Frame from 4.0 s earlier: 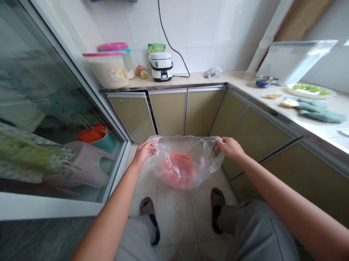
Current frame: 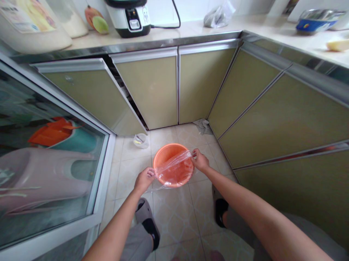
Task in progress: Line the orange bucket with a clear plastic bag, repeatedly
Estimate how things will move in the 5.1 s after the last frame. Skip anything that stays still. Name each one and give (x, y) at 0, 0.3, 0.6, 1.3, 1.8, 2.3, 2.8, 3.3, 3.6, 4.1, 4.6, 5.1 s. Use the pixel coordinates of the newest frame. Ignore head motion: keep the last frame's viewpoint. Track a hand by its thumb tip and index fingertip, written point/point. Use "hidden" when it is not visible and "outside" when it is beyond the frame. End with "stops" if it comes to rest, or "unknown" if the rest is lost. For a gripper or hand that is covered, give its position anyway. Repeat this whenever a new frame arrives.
clear plastic bag: (176, 170) (174, 169) (173, 167) (174, 163) (169, 160) (171, 161) (171, 163) (172, 166) (172, 165) (172, 165) (175, 182) (177, 188)
orange bucket: (173, 165) (173, 165) (173, 165) (173, 165) (173, 165) (173, 165) (173, 165) (173, 165) (173, 165) (172, 164) (174, 181) (176, 190)
left hand: (156, 175)/(155, 172) (155, 169)/(155, 170) (153, 160)/(152, 162) (151, 161)/(151, 162) (151, 166)/(153, 170) (155, 172)/(152, 172) (151, 177)/(148, 176) (153, 185)/(149, 183) (152, 181)/(148, 179) (156, 170)/(152, 167) (159, 169)/(157, 166) (162, 187)/(166, 179)
right hand: (191, 157)/(193, 153) (188, 152)/(189, 146) (184, 148)/(184, 142) (176, 141)/(177, 138) (178, 156)/(176, 152) (181, 171)/(178, 168) (182, 179)/(183, 181) (181, 191)/(183, 194) (189, 185)/(185, 186) (188, 166)/(192, 166) (186, 197)/(186, 204) (186, 213)/(189, 221)

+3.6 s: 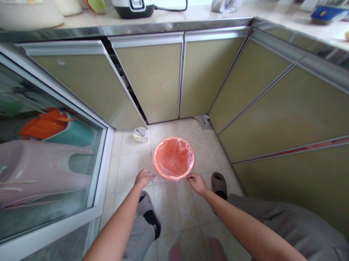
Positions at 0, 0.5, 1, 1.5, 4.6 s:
clear plastic bag: (173, 159) (174, 159) (177, 175) (180, 181) (178, 174)
orange bucket: (173, 158) (174, 158) (176, 175) (180, 183) (178, 175)
left hand: (154, 175)/(149, 173) (158, 164)/(153, 161) (160, 163)/(159, 160) (165, 180)/(169, 172) (158, 176)/(156, 179)
right hand: (190, 178)/(186, 179) (190, 160)/(193, 160) (188, 190)/(188, 196) (189, 205)/(192, 213) (197, 178)/(194, 184)

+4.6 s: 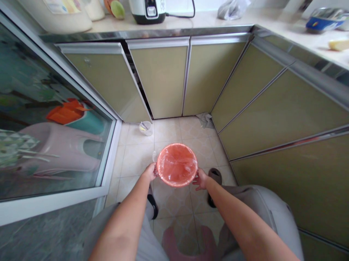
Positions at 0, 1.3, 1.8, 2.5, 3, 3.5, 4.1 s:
clear plastic bag: (177, 165) (178, 165) (177, 159) (178, 156) (170, 160) (170, 153) (185, 215)
orange bucket: (177, 165) (178, 165) (177, 159) (179, 155) (167, 158) stops
left hand: (159, 165)/(157, 167) (161, 157)/(160, 159) (159, 155)/(158, 155) (155, 149)/(155, 149) (149, 147)/(149, 147) (136, 142)/(138, 138) (114, 235)/(125, 213)
right hand: (194, 170)/(191, 175) (199, 154)/(198, 158) (198, 149)/(196, 152) (199, 141)/(199, 144) (198, 140)/(198, 143) (206, 136)/(204, 139) (265, 232)/(248, 221)

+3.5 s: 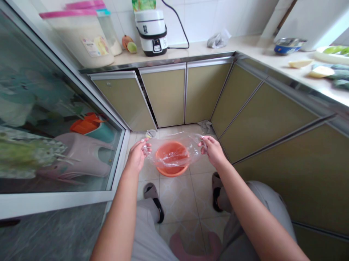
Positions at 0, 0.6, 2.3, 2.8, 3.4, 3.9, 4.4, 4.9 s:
clear plastic bag: (173, 151) (186, 192) (173, 205) (172, 197) (175, 199) (171, 189) (171, 189) (173, 187)
left hand: (146, 143)/(148, 140) (135, 203)/(141, 193) (151, 186)/(149, 183) (150, 179)/(145, 173) (150, 177)/(151, 172) (109, 158)/(126, 176) (140, 140)/(143, 155) (160, 175)/(156, 171)
right hand: (202, 136)/(201, 139) (246, 201)/(237, 200) (202, 185)/(201, 183) (203, 180)/(202, 177) (205, 173)/(204, 171) (228, 153)/(221, 174) (193, 133)/(191, 148) (192, 160)/(195, 156)

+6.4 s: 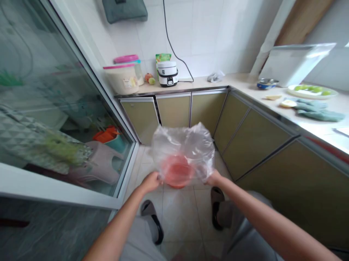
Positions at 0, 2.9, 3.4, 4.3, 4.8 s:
clear plastic bag: (183, 152) (180, 164) (179, 167) (178, 170) (178, 173)
left hand: (170, 176)/(164, 180) (160, 160)/(163, 161) (165, 164)/(168, 166) (158, 172)/(161, 172) (157, 184)/(157, 179)

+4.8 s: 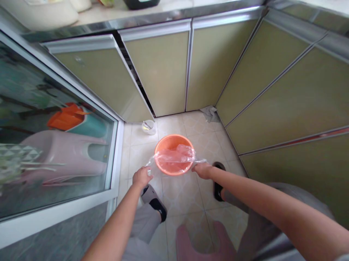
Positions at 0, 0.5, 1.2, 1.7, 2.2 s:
left hand: (152, 176)/(151, 169) (156, 162)/(153, 157) (153, 156)/(154, 156) (155, 142)/(156, 145) (158, 145)/(159, 147)
right hand: (201, 173)/(192, 173) (194, 162)/(193, 164) (193, 146)/(191, 144) (186, 134)/(186, 137) unknown

